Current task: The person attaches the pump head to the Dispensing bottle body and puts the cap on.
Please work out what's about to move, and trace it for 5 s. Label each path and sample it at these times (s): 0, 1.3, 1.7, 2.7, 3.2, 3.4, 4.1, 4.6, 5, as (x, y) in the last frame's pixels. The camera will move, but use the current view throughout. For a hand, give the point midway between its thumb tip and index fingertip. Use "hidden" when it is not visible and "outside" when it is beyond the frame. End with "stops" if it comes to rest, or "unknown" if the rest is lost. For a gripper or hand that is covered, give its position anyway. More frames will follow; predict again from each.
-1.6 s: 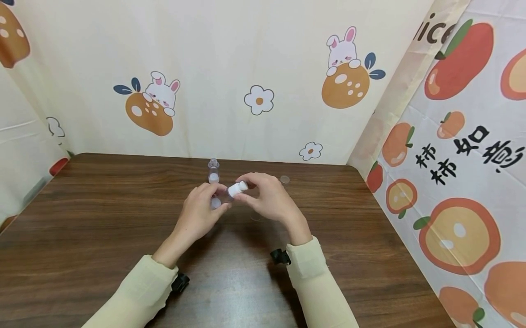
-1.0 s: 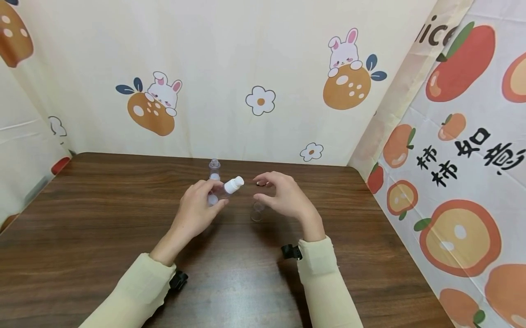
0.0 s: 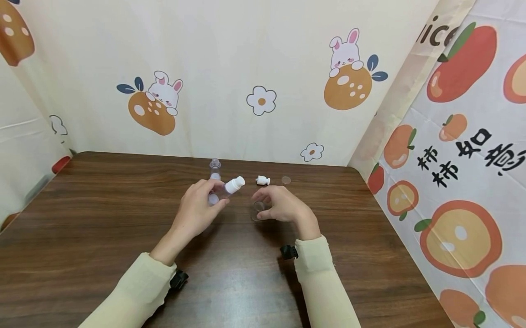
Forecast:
transparent plastic cap: (258, 211) (264, 191) (263, 184) (257, 174) (252, 176) (251, 176) (245, 180) (243, 181) (241, 183)
right hand: (255, 210) (258, 193) (259, 185) (258, 171) (252, 172) (251, 173) (245, 176) (241, 179) (238, 181)

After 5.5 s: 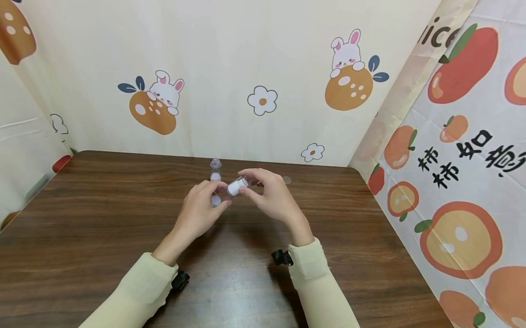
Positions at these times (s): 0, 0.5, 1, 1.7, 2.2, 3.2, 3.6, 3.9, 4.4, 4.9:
clear bottle with white pump top: (224, 195) (224, 195) (225, 194) (225, 194) (224, 192) (198, 161) (191, 161) (191, 165) (192, 169) (191, 170)
transparent plastic cap: (242, 184) (242, 185) (243, 185) (243, 185) (241, 182) (199, 143) (191, 145) (190, 149) (191, 154) (189, 155)
left hand: (228, 197) (228, 197) (230, 198) (229, 198) (229, 194) (198, 159) (191, 160) (191, 164) (192, 168) (191, 169)
right hand: (238, 183) (238, 185) (239, 186) (239, 187) (237, 181) (265, 175) (266, 180) (268, 182) stops

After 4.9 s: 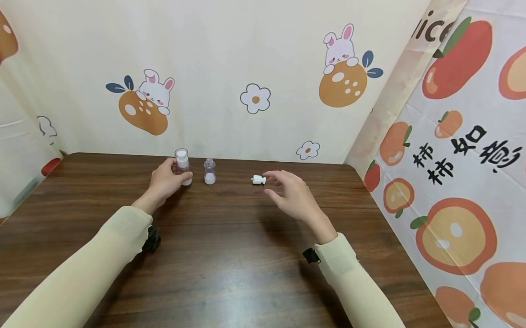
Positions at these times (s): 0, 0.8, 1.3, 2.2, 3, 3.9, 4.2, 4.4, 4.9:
clear dispensing bottle body: (210, 171) (210, 171) (210, 171) (210, 171) (210, 168) (212, 171) (214, 174) (214, 177) (212, 186)
left hand: (184, 169) (175, 170) (198, 178) (209, 168) (211, 167) (216, 170) (218, 173) (219, 177) (216, 188)
right hand: (263, 184) (268, 180) (271, 178) (272, 179) (270, 180) (268, 175) (266, 173) (264, 173) (261, 173)

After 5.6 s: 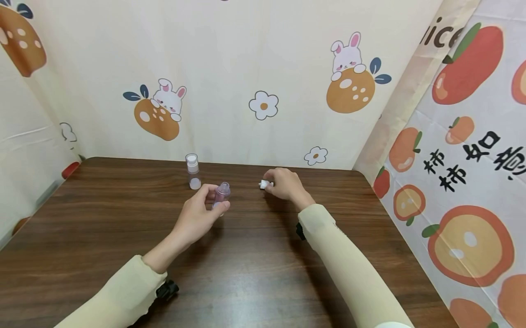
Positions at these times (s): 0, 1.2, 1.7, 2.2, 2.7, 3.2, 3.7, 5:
white pump head: (265, 184) (264, 181) (261, 183) (255, 184) (251, 181) (246, 181) (244, 181) (239, 186)
right hand: (265, 183) (261, 182) (258, 185) (252, 186) (248, 183) (243, 180) (243, 182) (238, 187)

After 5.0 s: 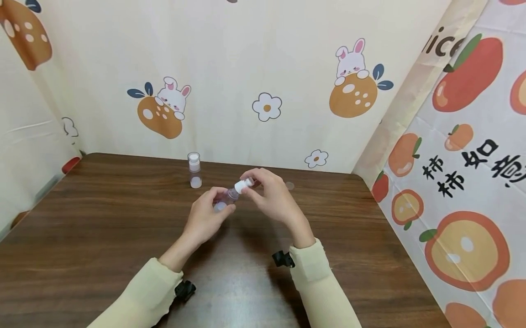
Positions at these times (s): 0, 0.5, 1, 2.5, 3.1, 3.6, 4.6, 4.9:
right hand: (241, 187) (238, 190) (239, 193) (241, 195) (241, 192) (242, 197) stops

